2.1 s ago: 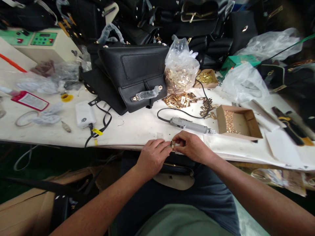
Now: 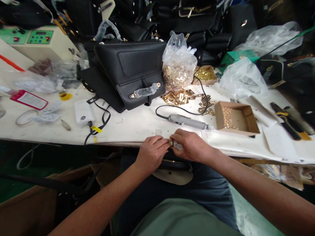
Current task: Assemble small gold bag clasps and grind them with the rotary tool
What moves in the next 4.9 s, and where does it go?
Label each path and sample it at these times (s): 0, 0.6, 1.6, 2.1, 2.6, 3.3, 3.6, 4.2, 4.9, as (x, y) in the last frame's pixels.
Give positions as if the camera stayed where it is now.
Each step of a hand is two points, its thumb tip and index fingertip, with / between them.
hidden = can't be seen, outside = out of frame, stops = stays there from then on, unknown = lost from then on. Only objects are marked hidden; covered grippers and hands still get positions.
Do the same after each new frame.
right hand: (175, 147)/(171, 142) (175, 147)/(172, 142) (174, 147)/(174, 143) (174, 147)/(174, 143) (174, 147)/(172, 142) (174, 146)/(170, 140) (174, 146)/(172, 140) (174, 146)/(173, 141) (188, 128)/(188, 123)

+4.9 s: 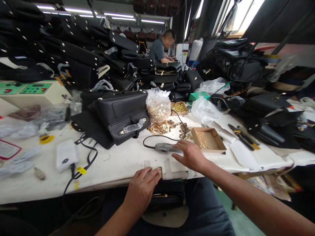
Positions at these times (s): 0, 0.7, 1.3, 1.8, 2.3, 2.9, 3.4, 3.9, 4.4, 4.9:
grey corded rotary tool: (170, 149) (189, 122) (180, 126) (178, 126) (182, 129) (181, 143) (180, 146) stops
left hand: (155, 180)/(162, 174) (156, 181)/(162, 175) (156, 181)/(162, 174) (156, 181)/(162, 174) (156, 182)/(162, 175) (166, 187)/(162, 176) (163, 182)/(162, 175) stops
right hand: (174, 155)/(173, 150) (182, 126)/(183, 128) (166, 129)/(169, 133) (165, 130)/(168, 134) (169, 131)/(172, 136) (168, 144)/(173, 149) (167, 147)/(173, 151) stops

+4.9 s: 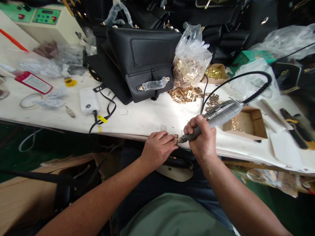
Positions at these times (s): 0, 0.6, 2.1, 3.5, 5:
grey corded rotary tool: (213, 119) (214, 119) (202, 115) (195, 115) (187, 129)
right hand: (197, 116)/(200, 124) (196, 117)/(198, 124) (177, 118)/(180, 125) (174, 123)/(178, 131) (183, 134)/(186, 122)

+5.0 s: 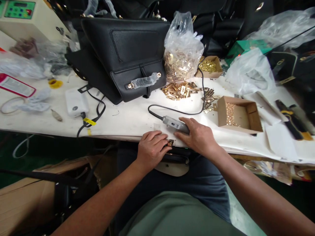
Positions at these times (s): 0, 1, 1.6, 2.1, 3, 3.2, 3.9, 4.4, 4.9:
grey corded rotary tool: (181, 127) (190, 121) (190, 121) (190, 121) (190, 121) (190, 121) (190, 121) (190, 121) (204, 98)
small gold clasp: (170, 142) (170, 144) (172, 135) (172, 132) (171, 135) stops
black handbag with beige-lined flap: (173, 159) (172, 165) (169, 168) (169, 163) (168, 157) (168, 157) (168, 157) stops
right hand: (177, 133)/(180, 120) (172, 147)/(170, 148) (170, 136)/(177, 141) (171, 134)/(176, 138) (174, 140)/(173, 133) (174, 140)/(171, 134) (175, 140)/(172, 136) (177, 137)/(173, 131) (204, 109)/(202, 103)

